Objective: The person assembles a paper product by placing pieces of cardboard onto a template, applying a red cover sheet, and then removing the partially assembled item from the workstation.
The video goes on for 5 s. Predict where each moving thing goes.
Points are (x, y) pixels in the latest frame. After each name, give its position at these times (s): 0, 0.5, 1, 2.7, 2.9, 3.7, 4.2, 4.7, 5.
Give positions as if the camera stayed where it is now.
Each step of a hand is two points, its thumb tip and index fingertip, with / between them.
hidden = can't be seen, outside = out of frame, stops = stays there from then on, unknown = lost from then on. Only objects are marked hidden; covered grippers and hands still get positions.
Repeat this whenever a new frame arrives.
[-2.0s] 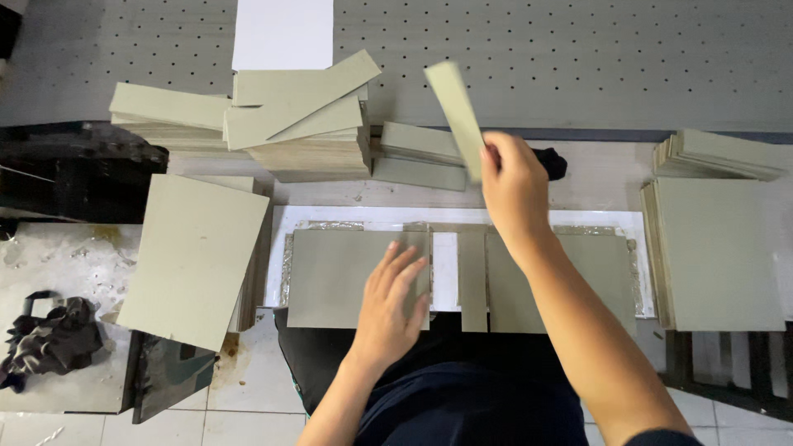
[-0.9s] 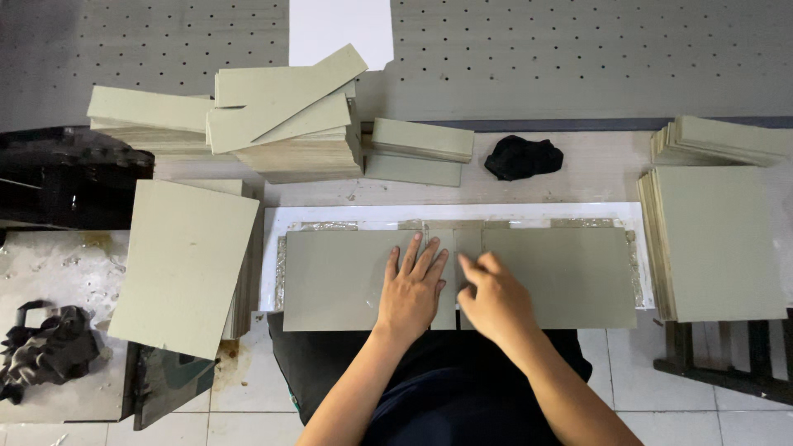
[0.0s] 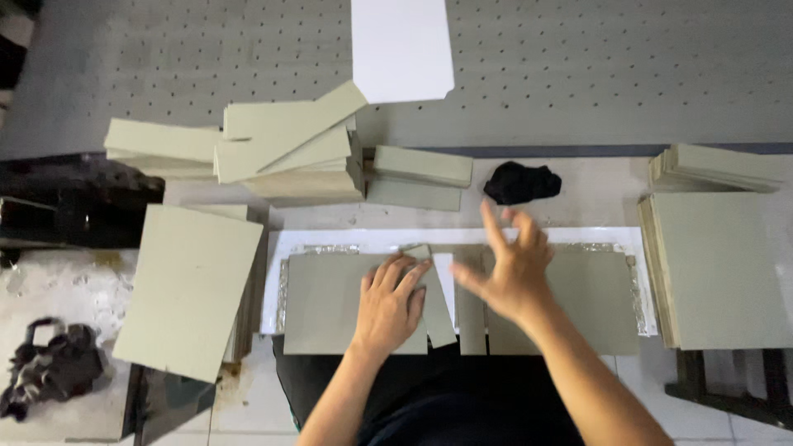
narrow grey cardboard strip: (431, 296) (438, 307) (441, 304) (443, 316) (443, 316) (443, 316) hidden hidden hidden
red printed cover sheet: (401, 45) (401, 45) (401, 45) hidden hidden (581, 262) (508, 324) (502, 313) (506, 308)
left hand: (423, 292)/(431, 262) (439, 294)/(439, 280) (433, 287)/(436, 268) (403, 298)/(387, 263) (424, 327)/(429, 308) (274, 245)/(278, 237) (261, 304)/(271, 276) (271, 298)/(284, 263) (277, 290)/(290, 263)
right hand: (455, 270)/(485, 206) (449, 306)/(447, 280) (449, 290)/(442, 271) unknown

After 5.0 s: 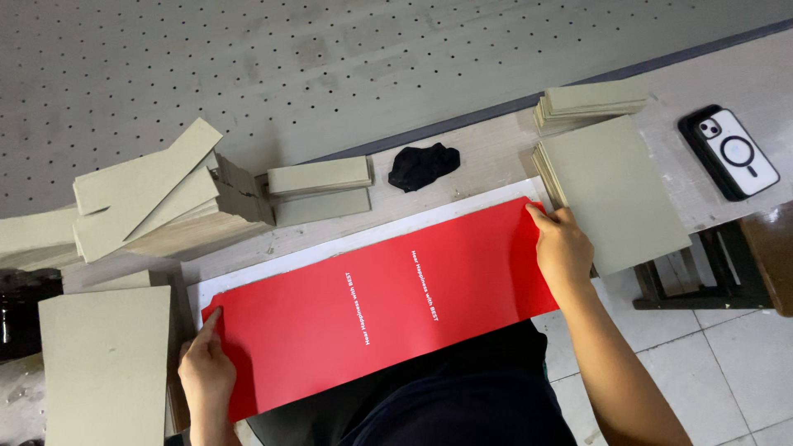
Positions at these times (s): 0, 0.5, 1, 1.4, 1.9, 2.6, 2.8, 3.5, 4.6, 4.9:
left hand: (207, 341)/(215, 309) (215, 354)/(221, 311) (210, 348)/(215, 307) (208, 345)/(217, 306) (221, 344)/(216, 309) (313, 284)/(269, 261) (294, 288)/(239, 273) (382, 268)/(365, 235) (348, 303)/(320, 272) (262, 329)/(224, 311)
right hand: (552, 236)/(530, 208) (549, 235)/(530, 210) (556, 224)/(543, 206) (558, 222)/(545, 206) (542, 219)/(538, 208) (448, 242)/(459, 204) (497, 224)/(520, 188) (391, 319)/(401, 260) (395, 272)/(397, 229) (457, 241)/(483, 206)

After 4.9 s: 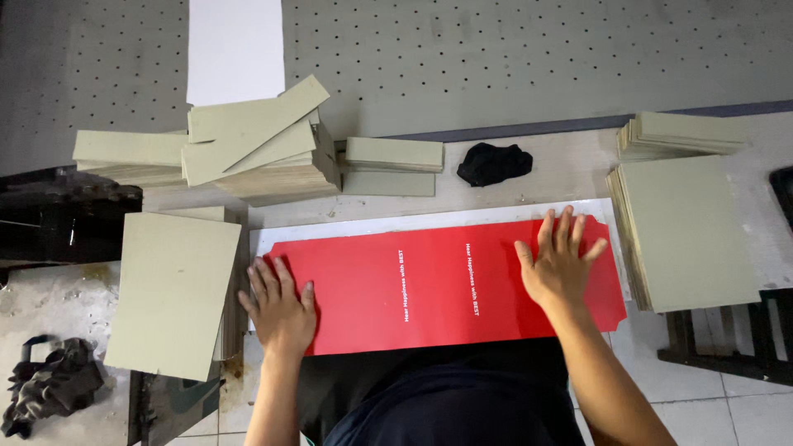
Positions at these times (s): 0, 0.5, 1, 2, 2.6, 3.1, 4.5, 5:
red printed cover sheet: (439, 284) (439, 287) (437, 287) outside outside outside outside hidden
grey cardboard panel: (688, 233) (688, 233) (688, 233) (688, 233) (690, 235) (551, 293) (540, 282) (540, 282)
grey cardboard panel: hidden hidden hidden hidden hidden (686, 240) (687, 238) (422, 280)
left hand: (312, 286)/(281, 262) (329, 303)/(302, 272) (287, 344)/(294, 330) (511, 194)/(463, 53) (417, 319)/(418, 275) (377, 326)/(387, 309) (380, 321)/(388, 309) (297, 336)/(288, 300)
right hand: (517, 245)/(549, 216) (539, 275)/(570, 241) (576, 326)/(568, 322) outside (644, 275)/(662, 233) (553, 341)/(540, 329) (641, 268)/(659, 239) (433, 339)/(411, 323)

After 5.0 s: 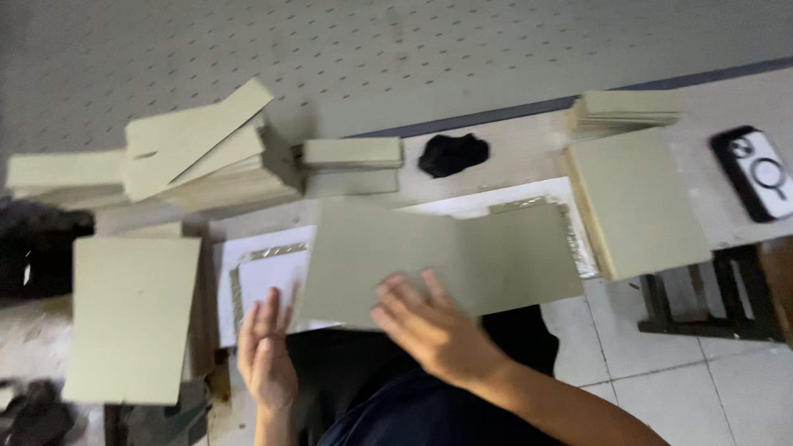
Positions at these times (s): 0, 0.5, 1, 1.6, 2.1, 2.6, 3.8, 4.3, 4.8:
grey cardboard panel: (382, 266) (314, 310) (316, 300) stops
narrow grey cardboard strip: hidden (351, 185) (351, 185) (349, 186) (431, 268) (423, 278) stops
narrow grey cardboard strip: hidden hidden hidden hidden (347, 185) (347, 185) (361, 171) (399, 291) (397, 285)
left hand: (268, 342)/(256, 307) (330, 369)/(300, 321) (323, 351)/(301, 312) (286, 342)/(266, 308) (351, 330)/(349, 306) (414, 283)/(421, 263) (351, 325)/(350, 295) (386, 289)/(394, 269) (393, 282)/(393, 253)
right hand: (401, 326)/(379, 313) (328, 362)/(308, 347) (328, 343)/(305, 332) (378, 193)/(387, 200) (446, 291)/(442, 263) (431, 294)/(431, 290) (408, 189)/(374, 175) (417, 310)/(405, 293) (409, 298)/(405, 302)

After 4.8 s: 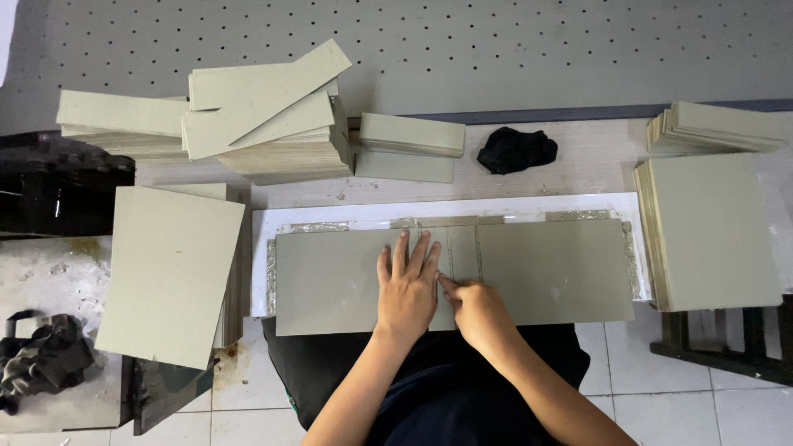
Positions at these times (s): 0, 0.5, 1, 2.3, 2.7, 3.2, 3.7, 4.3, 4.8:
left hand: (433, 276)/(436, 246) (451, 279)/(438, 244) (427, 272)/(410, 233) (417, 339)/(401, 264) (418, 338)/(401, 266) (419, 339)/(402, 264) (400, 286)/(373, 246) (380, 274)/(374, 252) (392, 275)/(372, 251)
right hand: (446, 294)/(440, 296) (497, 285)/(478, 255) (501, 272)/(503, 233) (505, 289)/(507, 263) (505, 289)/(506, 265) (504, 288)/(506, 264) (501, 288)/(510, 256) (511, 284)/(518, 257) (509, 284)/(519, 256)

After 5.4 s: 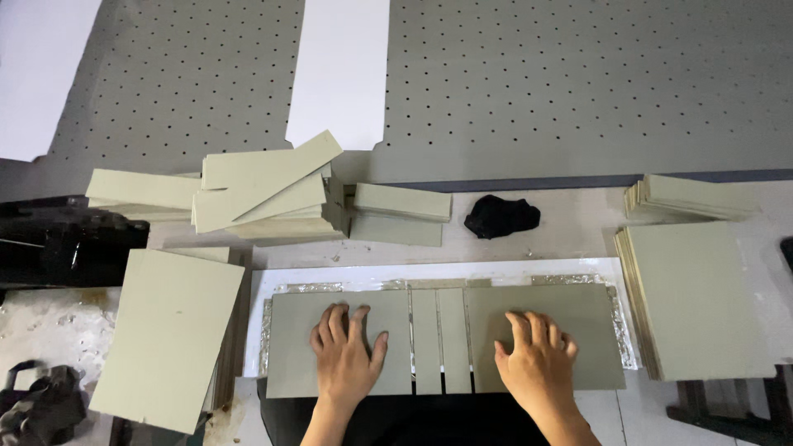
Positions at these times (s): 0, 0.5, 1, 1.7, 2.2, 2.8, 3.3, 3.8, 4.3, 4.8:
red printed cover sheet: (341, 69) (341, 69) (383, 46) outside (486, 112) (569, 398) (466, 356) (468, 344) (458, 341) (427, 342)
left hand: (384, 335)/(364, 311) (385, 337)/(364, 311) (384, 336)/(363, 311) (359, 344)/(344, 310) (433, 186)/(397, 165) (245, 318)/(216, 326) (264, 332)/(268, 318) (270, 324)/(275, 311) (272, 323)/(278, 311) (273, 319)/(280, 302)
right hand: (500, 347)/(511, 317) (449, 225)/(446, 215) (363, 149)/(370, 136) outside unknown

